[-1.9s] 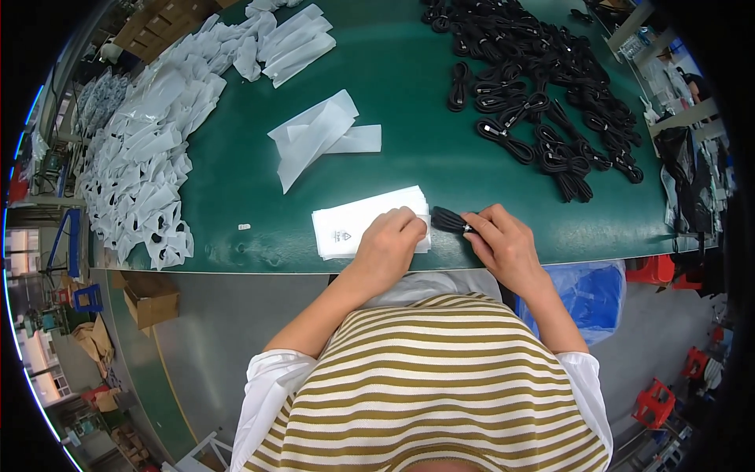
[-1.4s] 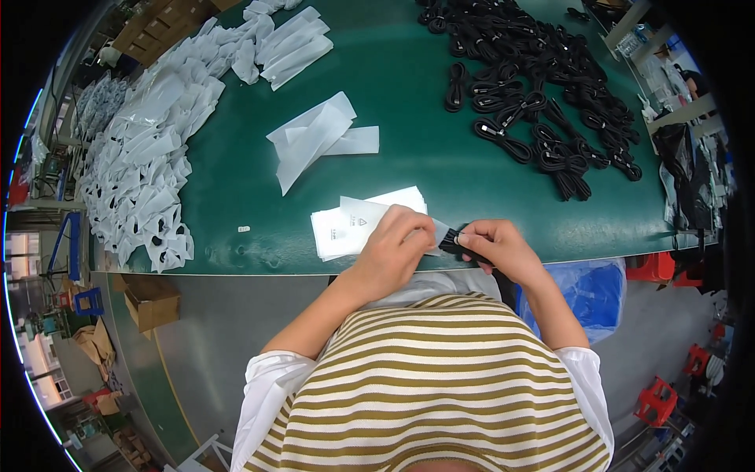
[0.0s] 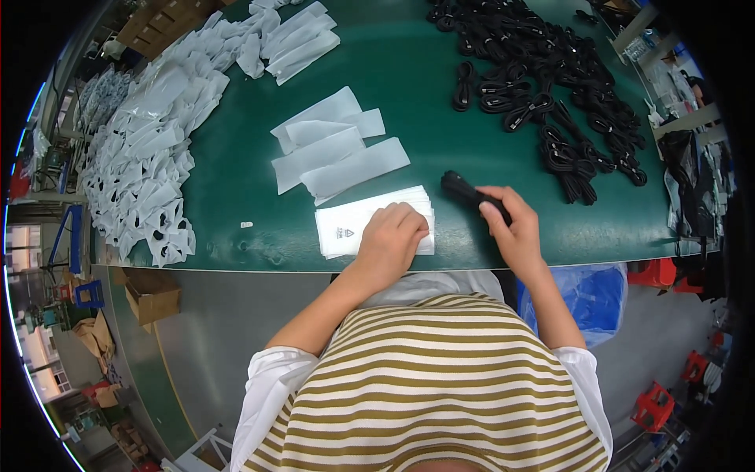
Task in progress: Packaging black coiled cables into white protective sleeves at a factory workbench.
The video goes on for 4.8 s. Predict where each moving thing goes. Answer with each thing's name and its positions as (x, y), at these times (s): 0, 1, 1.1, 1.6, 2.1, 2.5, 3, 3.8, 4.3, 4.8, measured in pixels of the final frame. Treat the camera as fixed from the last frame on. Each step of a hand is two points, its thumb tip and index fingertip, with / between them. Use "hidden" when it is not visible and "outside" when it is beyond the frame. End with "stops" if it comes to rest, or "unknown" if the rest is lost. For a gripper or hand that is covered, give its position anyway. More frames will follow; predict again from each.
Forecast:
black coiled cable: (475, 197) (326, 165) hidden hidden hidden hidden hidden hidden hidden hidden
black coiled cable: (551, 151) (551, 151) (555, 153) (527, 179) (457, 235) (457, 240) hidden hidden hidden hidden
black coiled cable: hidden hidden hidden (553, 157) (553, 157) (553, 157) (550, 160) (461, 233) (452, 244) hidden
white sleeve: (368, 219) (327, 169) (306, 148) (318, 130) (318, 130) (318, 130) (318, 130) (318, 130) (318, 130) hidden
white sleeve: hidden hidden hidden (366, 221) (367, 227) (373, 222) (334, 132) (355, 136) stops
white sleeve: hidden hidden hidden hidden hidden hidden hidden (366, 226) (374, 224) (340, 162)
left hand: (420, 234)/(419, 228) (300, 145)/(304, 145) (285, 118)/(290, 116) (427, 242)/(425, 231) (419, 228)/(416, 223) (427, 235)/(427, 232) (329, 140)/(322, 134) (415, 227)/(412, 225) (425, 232)/(421, 228) (325, 143)/(328, 145)
right hand: (483, 207)/(480, 191) (529, 181)/(526, 160) (574, 171)/(574, 151) (532, 183)/(522, 177) (475, 243)/(467, 222) (450, 242)/(445, 223) (549, 173)/(556, 160) (481, 246)/(476, 226) (441, 253)/(437, 226) (492, 212)/(491, 197)

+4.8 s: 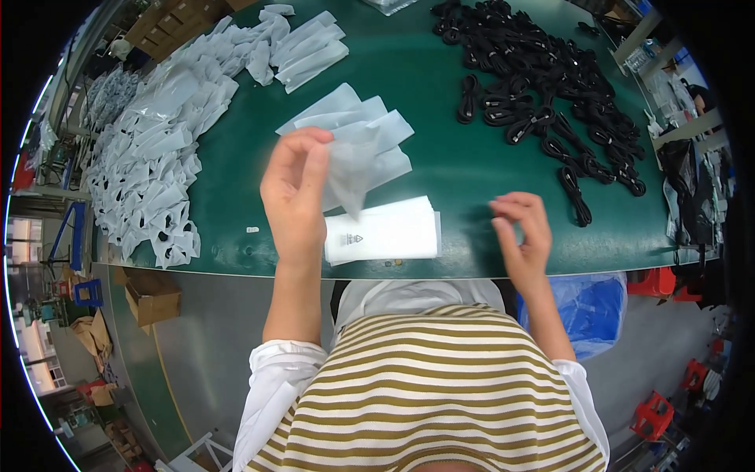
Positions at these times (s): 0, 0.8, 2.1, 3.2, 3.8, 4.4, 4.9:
black coiled cable: (574, 196) (573, 196) (473, 239) hidden hidden hidden hidden
black coiled cable: (560, 156) (560, 156) (560, 156) (565, 155) (471, 221) (461, 245) hidden
white sleeve: (383, 171) (328, 95) hidden hidden hidden hidden hidden
white sleeve: (380, 136) (337, 72) hidden hidden hidden hidden hidden
white sleeve: (348, 171) (318, 89) hidden hidden hidden hidden hidden
white sleeve: hidden hidden (374, 233) (359, 100) (348, 115) stops
white sleeve: hidden hidden hidden hidden (371, 230) (385, 229) (337, 138)
left hand: (334, 152)/(337, 154) (329, 106)/(328, 69) (423, 236)/(421, 233) (334, 102)/(329, 93) (418, 236)/(416, 232) (430, 240)/(428, 238) (320, 121)/(321, 119)
right hand: (494, 222)/(492, 207) (574, 212)/(586, 199) (484, 244)/(479, 226) (571, 168)/(573, 152) (489, 228)/(485, 214) (455, 251)/(451, 230) (462, 121)/(462, 97)

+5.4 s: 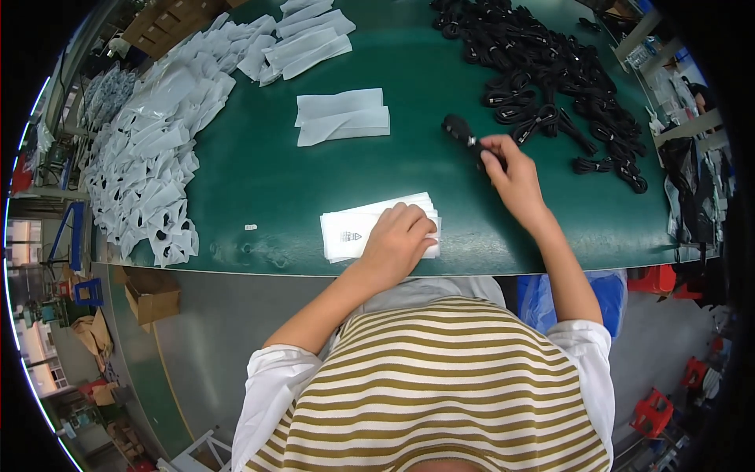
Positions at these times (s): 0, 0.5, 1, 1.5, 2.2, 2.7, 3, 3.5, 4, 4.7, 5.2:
black coiled cable: (471, 142) (468, 243) (426, 212) hidden hidden hidden hidden hidden hidden hidden hidden
black coiled cable: (533, 123) (533, 123) (533, 123) (547, 132) (466, 240) (454, 221) (445, 204) hidden hidden hidden hidden
white sleeve: (339, 104) (339, 104) (339, 104) (339, 104) (339, 104) (339, 104) (339, 104) (339, 104) (339, 104) (329, 63) hidden
white sleeve: (343, 126) (343, 126) (343, 126) (343, 126) (343, 126) (343, 126) (343, 126) (343, 126) (343, 126) (349, 86) hidden
white sleeve: (372, 227) (375, 230) (402, 224) (369, 119) (396, 136) (396, 136) (396, 136) (396, 136) (402, 124) hidden hidden
white sleeve: hidden hidden hidden hidden (381, 233) (402, 223) (388, 217) (389, 202) (375, 155) (318, 104) (324, 97)
left hand: (431, 240)/(429, 231) (426, 231)/(424, 229) (407, 210)/(404, 208) (393, 168)/(388, 156) (424, 233)/(423, 229) (415, 216)/(410, 213) (418, 218)/(413, 214) (409, 191)/(407, 194) (396, 176)/(382, 151) (345, 103)/(348, 76) (419, 227)/(415, 214)
right hand: (484, 154)/(484, 144) (486, 250)/(481, 238) (445, 233)/(437, 209) (540, 139)/(544, 127) (485, 244)/(471, 228) (464, 229)/(460, 209) (450, 211)/(449, 197) (425, 220)/(422, 211) (427, 112)/(419, 106) (530, 125)/(522, 94) (526, 161)/(524, 148)

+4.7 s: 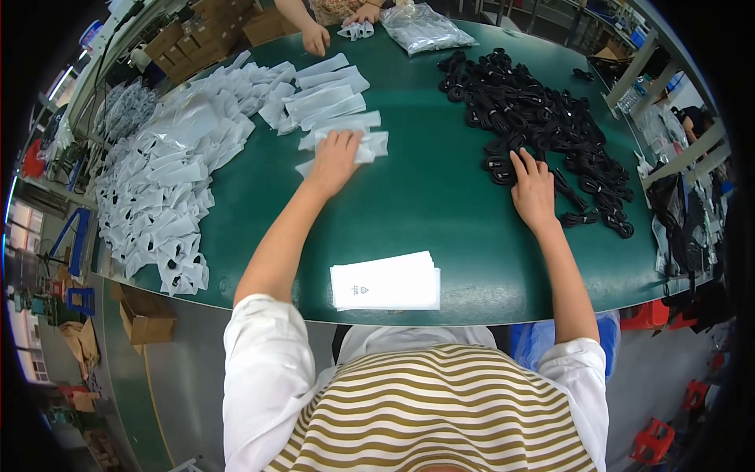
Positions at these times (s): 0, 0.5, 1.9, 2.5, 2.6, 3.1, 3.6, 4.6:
black coiled cable: hidden (511, 208) (467, 283) (462, 301) (463, 295) (384, 216) (329, 159) (390, 209)
black coiled cable: hidden (503, 188) (503, 204) (503, 204) (503, 204) (503, 204) (512, 204) (454, 164)
white sleeve: hidden hidden (376, 279) (399, 269) (402, 266) (382, 221) (322, 162) (386, 209)
left hand: (356, 159)/(361, 134) (420, 280)/(417, 268) (428, 282)/(427, 280) (436, 293)/(435, 292) (438, 291)/(436, 289) (367, 212)/(377, 208) (309, 148)/(315, 143) (374, 170)/(386, 168)
right hand: (524, 183)/(517, 154) (518, 218)/(517, 206) (478, 298)/(475, 277) (467, 303)/(466, 284) (462, 300)/(461, 282) (475, 235)/(474, 210) (501, 213)/(506, 197) (434, 184)/(436, 174)

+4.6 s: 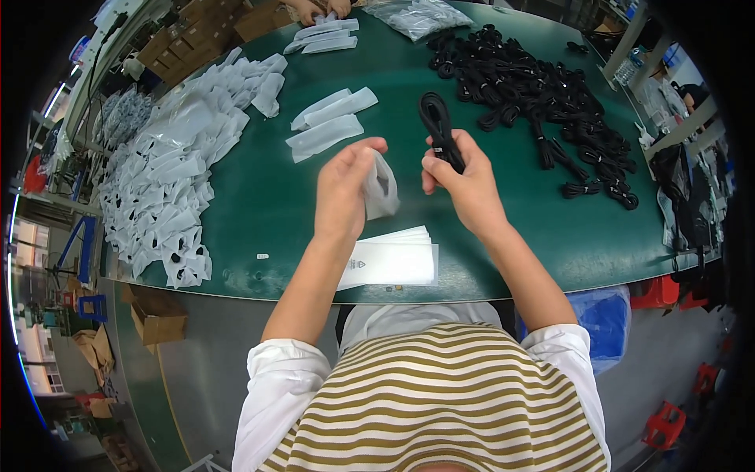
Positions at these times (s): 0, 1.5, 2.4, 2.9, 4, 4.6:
black coiled cable: (441, 133) (464, 270) hidden hidden hidden hidden
black coiled cable: (580, 189) (580, 189) (566, 197) (489, 229) (408, 224) hidden
white sleeve: (380, 186) (331, 163) stops
white sleeve: hidden (399, 252) (346, 182) stops
white sleeve: hidden hidden hidden (380, 254) (396, 239) (407, 211)
left hand: (362, 146)/(376, 144) (431, 268)/(427, 265) (389, 226)/(385, 202) (413, 261)/(410, 259) (391, 214)/(394, 218) (393, 169)/(408, 166)
right hand: (424, 156)/(427, 147) (458, 281)/(454, 260) (555, 211)/(563, 195) (490, 245)/(491, 233) (447, 250)/(438, 227) (412, 206)/(403, 181)

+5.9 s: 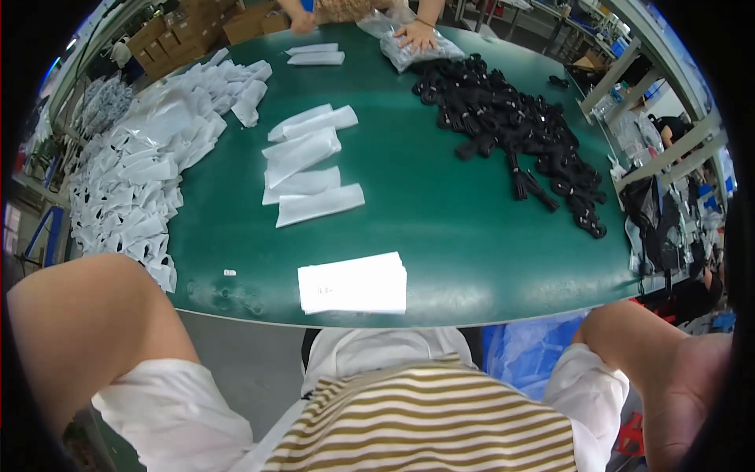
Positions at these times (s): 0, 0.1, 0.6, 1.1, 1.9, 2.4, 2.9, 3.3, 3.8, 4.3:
black coiled cable: hidden hidden hidden hidden (591, 237) (587, 235) (539, 234) (452, 267) (427, 296) (409, 281)
bunch of black coiled cables: (564, 189) (564, 189) (564, 189) (560, 196) (503, 211) stops
left hand: (39, 205)/(132, 67) (39, 262)/(98, 111) (65, 281)/(114, 97) (144, 264)/(308, 3) (127, 447)/(118, 446) (177, 467)/outside outside (394, 303)/(395, 294) (388, 299)/(389, 294) (383, 281)/(379, 276)
right hand: (700, 358)/(720, 323) (695, 364)/(720, 328) (686, 221)/(717, 192) (583, 181)/(592, 177) (549, 192)/(561, 182) (579, 231)/(591, 220) (542, 235)/(543, 214) (446, 282)/(451, 250) (435, 307)/(425, 287) (405, 296)/(400, 275)

